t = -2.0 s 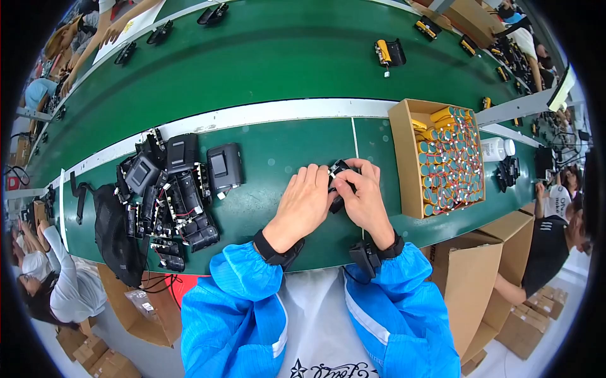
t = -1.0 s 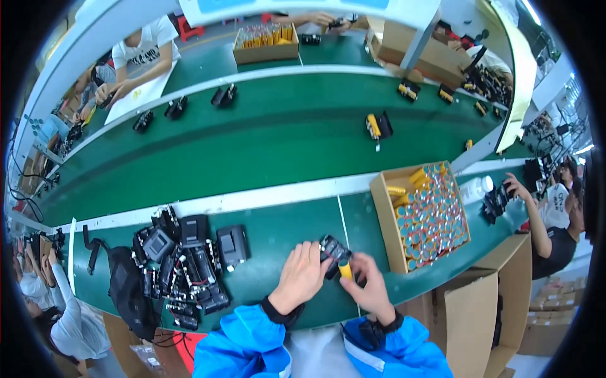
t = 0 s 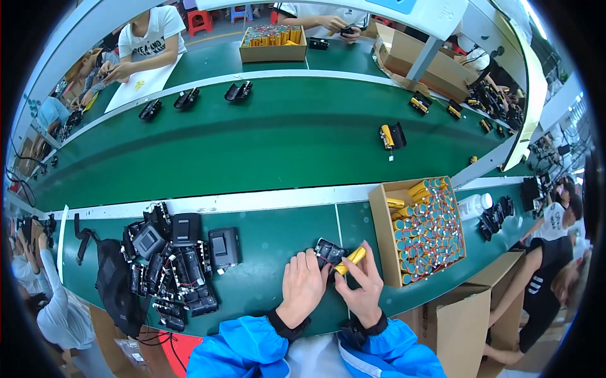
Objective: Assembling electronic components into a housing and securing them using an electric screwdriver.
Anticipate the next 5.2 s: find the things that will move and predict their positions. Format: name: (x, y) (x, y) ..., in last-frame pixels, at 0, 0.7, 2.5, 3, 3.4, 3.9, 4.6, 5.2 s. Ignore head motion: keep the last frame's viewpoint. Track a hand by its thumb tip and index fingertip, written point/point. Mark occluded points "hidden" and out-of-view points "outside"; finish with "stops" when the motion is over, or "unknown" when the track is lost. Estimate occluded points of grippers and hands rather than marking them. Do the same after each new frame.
black plastic housing with circuit board: (329, 254) (323, 253) (322, 245) (320, 254) (315, 252) (326, 254) (315, 182) (326, 165)
yellow cylindrical battery with wires: (350, 260) (326, 258) (321, 244) (318, 252) (318, 250) (320, 246) (309, 174) (321, 161)
yellow cylindrical battery with wires: hidden hidden hidden hidden (395, 204) (394, 201) (443, 192) (367, 308)
left hand: (325, 267)/(312, 251) (307, 279)/(310, 262) (304, 265)/(309, 241) (304, 270)/(310, 246) (312, 268)/(308, 243) (319, 260)/(306, 242) (310, 189)/(294, 179) (267, 104)/(249, 99)
right hand: (337, 275)/(345, 259) (314, 272)/(316, 255) (310, 264)/(330, 230) (314, 267)/(329, 234) (314, 268)/(329, 234) (399, 208)/(397, 195) (434, 206)/(441, 198) (356, 312)/(366, 297)

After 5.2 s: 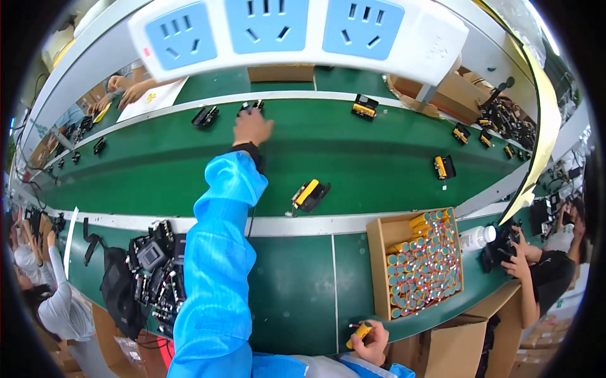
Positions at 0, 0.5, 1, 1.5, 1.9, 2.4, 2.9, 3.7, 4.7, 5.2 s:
black plastic housing with circuit board: (251, 108) (259, 108) (273, 116) (292, 172) (301, 307) (302, 307) (302, 307) (302, 305) (301, 312) (303, 311)
yellow cylindrical battery with wires: (359, 335) (358, 334) (357, 332) (353, 327) (348, 325) (324, 348) hidden hidden hidden hidden
left hand: (276, 127)/(259, 120) (262, 118)/(252, 114) (262, 124)/(262, 114) (268, 186)/(282, 171) (276, 309)/(299, 304) (304, 343)/(306, 340) (317, 335)/(322, 324) (304, 318)/(295, 294) (294, 319)/(295, 296) (296, 317)/(297, 294)
right hand: (348, 338)/(360, 324) (349, 333)/(361, 322) (349, 332)/(361, 320) (347, 325)/(358, 307) (339, 322)/(345, 305) (309, 348)/(310, 334) (329, 343)/(322, 344) (354, 321)/(349, 318) (319, 318)/(319, 313) (322, 316)/(326, 314)

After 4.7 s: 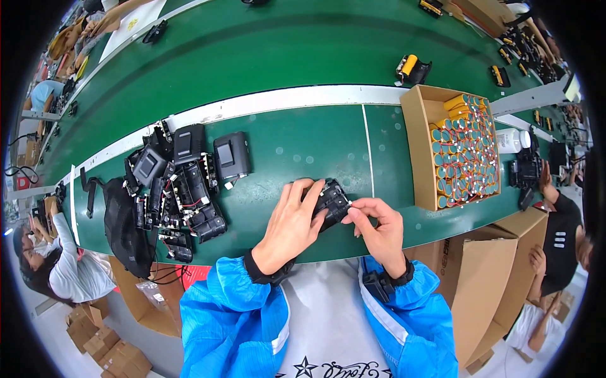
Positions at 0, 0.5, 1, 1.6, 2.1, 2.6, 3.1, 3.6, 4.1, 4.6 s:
black plastic housing with circuit board: (329, 203) (332, 201) (333, 196) (336, 187) (334, 191) (338, 179) (344, 183) (345, 183) (344, 183) (335, 182)
yellow cylindrical battery with wires: hidden hidden (336, 236) (342, 233) (342, 233) (342, 233) (342, 233) (342, 233) (342, 233) (364, 194)
left hand: (322, 213)/(322, 183) (324, 211)/(324, 179) (324, 208)/(320, 176) (324, 203)/(322, 175) (325, 205)/(322, 182) (329, 198)/(323, 173) (334, 201)/(327, 175) (335, 203)/(328, 177) (334, 194)/(322, 169) (331, 189)/(317, 165)
right hand: (352, 209)/(351, 203) (356, 206)/(360, 203) (347, 210)/(341, 211) (330, 195)/(326, 192) (328, 196)/(325, 195) (329, 189)/(330, 186) (335, 191)/(335, 186) unknown

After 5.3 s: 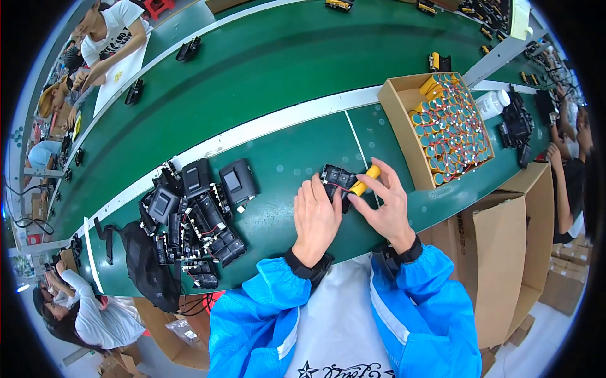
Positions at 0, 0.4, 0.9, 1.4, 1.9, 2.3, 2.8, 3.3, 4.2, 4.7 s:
black plastic housing with circuit board: (338, 184) (333, 180) (328, 183) (327, 180) (323, 186) (322, 186) (336, 186) (346, 184) (363, 199) (301, 72)
yellow cylindrical battery with wires: (365, 180) (342, 182) (337, 187) (335, 185) (326, 185) (323, 186) (334, 180) (341, 184) (349, 187) (291, 67)
yellow cylindrical battery with wires: hidden hidden hidden hidden hidden hidden hidden hidden (426, 87) (497, 125)
left hand: (335, 191)/(318, 174) (328, 200)/(315, 179) (315, 212)/(323, 194) (308, 208)/(318, 196) (309, 203)/(316, 188) (318, 205)/(318, 187) (330, 192)/(320, 171) (319, 196)/(314, 169) (320, 192)/(307, 172) (293, 95)/(279, 89)
right hand: (357, 194)/(360, 177) (333, 200)/(332, 186) (331, 203)/(328, 188) (329, 205)/(324, 192) (326, 203)/(326, 175) (330, 203)/(325, 173) (332, 206)/(331, 167) (327, 207)/(328, 167) (434, 82)/(432, 75) (527, 127)/(525, 127)

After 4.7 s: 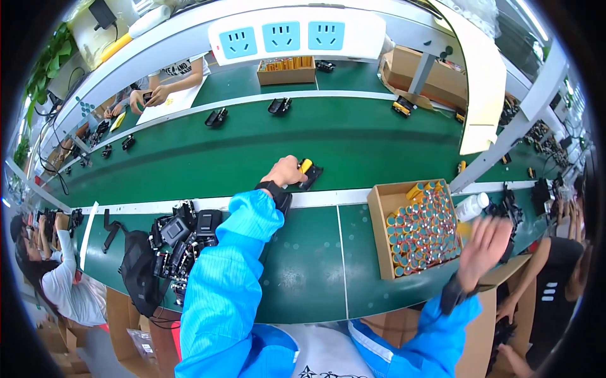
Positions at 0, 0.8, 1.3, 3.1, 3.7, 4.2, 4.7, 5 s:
yellow cylindrical battery with wires: (304, 167) (371, 166) stops
black plastic housing with circuit board: (279, 106) (289, 108) (300, 256) (317, 262) (319, 260) (322, 262) stops
yellow cylindrical battery with wires: (464, 230) (368, 301) (356, 288) (326, 288) (326, 288) (326, 288) (348, 260) (342, 265)
left hand: (307, 182)/(297, 173) (284, 123)/(284, 120) (288, 279)/(287, 274) (321, 274)/(314, 258) (319, 274)/(314, 260) (322, 274)/(315, 260) stops
right hand: (493, 229)/(491, 229) (370, 284)/(363, 282) (358, 268)/(353, 269) (324, 267)/(324, 263) (326, 265)/(325, 262) (333, 277)/(336, 270) (351, 272)/(352, 258) (339, 277)/(343, 261)

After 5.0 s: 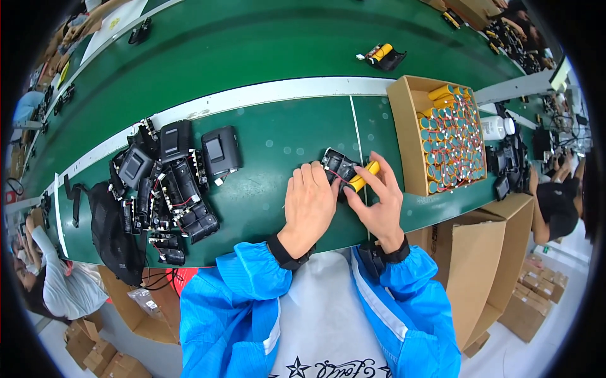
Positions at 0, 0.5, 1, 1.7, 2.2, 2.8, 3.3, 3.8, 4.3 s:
black plastic housing with circuit board: (339, 169) (330, 165) (327, 164) (321, 163) (323, 160) (321, 163) (286, 62) (291, 62) (291, 62)
yellow cylindrical battery with wires: (365, 176) (341, 174) (337, 168) (326, 164) (329, 159) (320, 153) (275, 62) (284, 62) (284, 62)
black plastic housing with circuit board: (221, 151) (221, 151) (221, 151) (221, 151) (221, 151) (221, 151) (225, 148) (230, 145) (297, 140)
yellow cylindrical battery with wires: hidden hidden hidden hidden hidden hidden hidden (453, 100) (450, 144)
yellow cylindrical battery with wires: hidden hidden hidden hidden hidden hidden hidden (453, 109) (418, 185)
left hand: (335, 182)/(318, 166) (317, 191)/(313, 167) (306, 193)/(316, 177) (299, 187)/(309, 168) (322, 172)/(313, 153) (320, 162)/(301, 147) (278, 86)/(252, 71) (230, 172)/(225, 116) (294, 140)/(301, 141)
right hand: (354, 189)/(358, 168) (329, 190)/(329, 173) (323, 187)/(331, 164) (312, 186)/(330, 153) (316, 183)/(338, 150) (419, 109)/(430, 105) (424, 110)/(436, 105) (474, 96)/(467, 93) (430, 136)/(433, 138)

